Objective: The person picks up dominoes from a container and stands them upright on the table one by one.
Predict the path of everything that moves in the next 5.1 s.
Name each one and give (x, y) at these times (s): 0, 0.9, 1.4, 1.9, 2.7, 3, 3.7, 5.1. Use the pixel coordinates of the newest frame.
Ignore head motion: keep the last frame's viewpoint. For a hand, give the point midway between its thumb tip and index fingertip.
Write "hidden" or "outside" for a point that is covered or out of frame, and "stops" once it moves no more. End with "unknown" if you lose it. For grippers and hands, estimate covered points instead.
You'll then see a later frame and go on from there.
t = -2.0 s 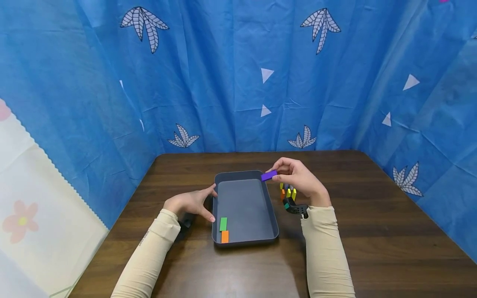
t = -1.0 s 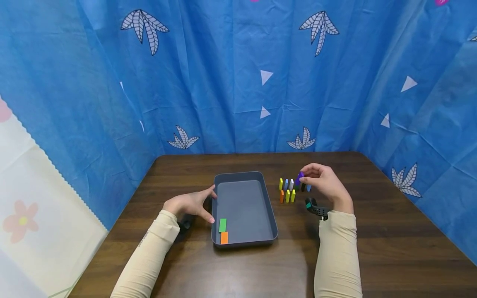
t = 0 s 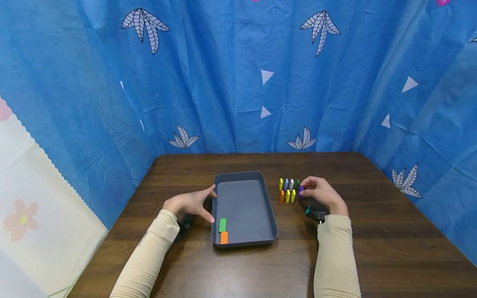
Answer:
right hand: (302, 191) (300, 195) (300, 195) (303, 186) (266, 177) (251, 183) (224, 210) (222, 227)

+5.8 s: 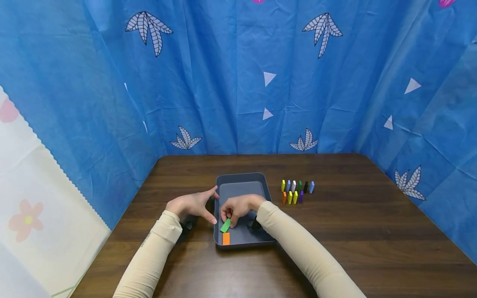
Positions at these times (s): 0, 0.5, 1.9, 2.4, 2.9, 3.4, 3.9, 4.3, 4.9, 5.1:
green domino: (225, 225) (226, 225) (254, 189) (273, 180) (292, 177) (306, 181) (309, 187) (307, 193) stops
right hand: (227, 228) (228, 227) (254, 187) (273, 177) (293, 172) (306, 178) (309, 186) (307, 191) (308, 196) (308, 196)

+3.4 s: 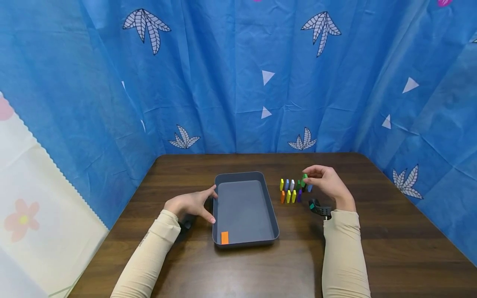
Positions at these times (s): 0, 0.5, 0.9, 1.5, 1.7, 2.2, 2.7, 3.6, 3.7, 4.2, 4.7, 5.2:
green domino: (304, 180) (307, 186) (305, 192) stops
right hand: (305, 177) (307, 185) (306, 190) (306, 195) (306, 195) (307, 195) (308, 183) (246, 195) (239, 200) (226, 221) (225, 229) (224, 238)

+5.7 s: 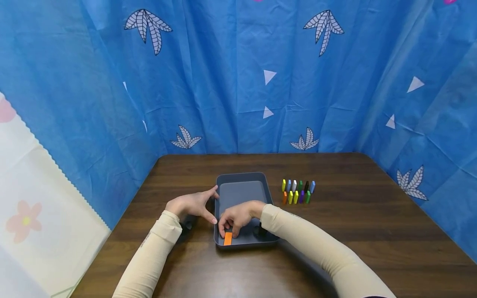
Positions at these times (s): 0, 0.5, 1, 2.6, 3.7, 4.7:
orange domino: (228, 238) (228, 238) (228, 236) hidden (280, 179) (306, 179)

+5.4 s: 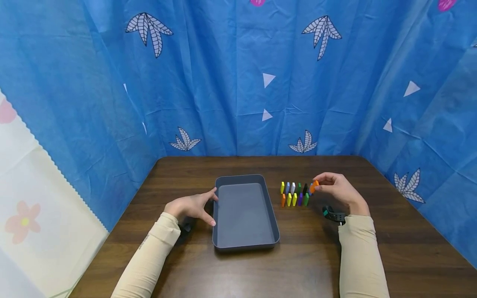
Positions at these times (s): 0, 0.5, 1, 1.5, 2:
orange domino: (314, 187) (315, 190) (314, 194) (312, 198) (312, 198)
right hand: (316, 185) (317, 189) (314, 193) (313, 197) (313, 199)

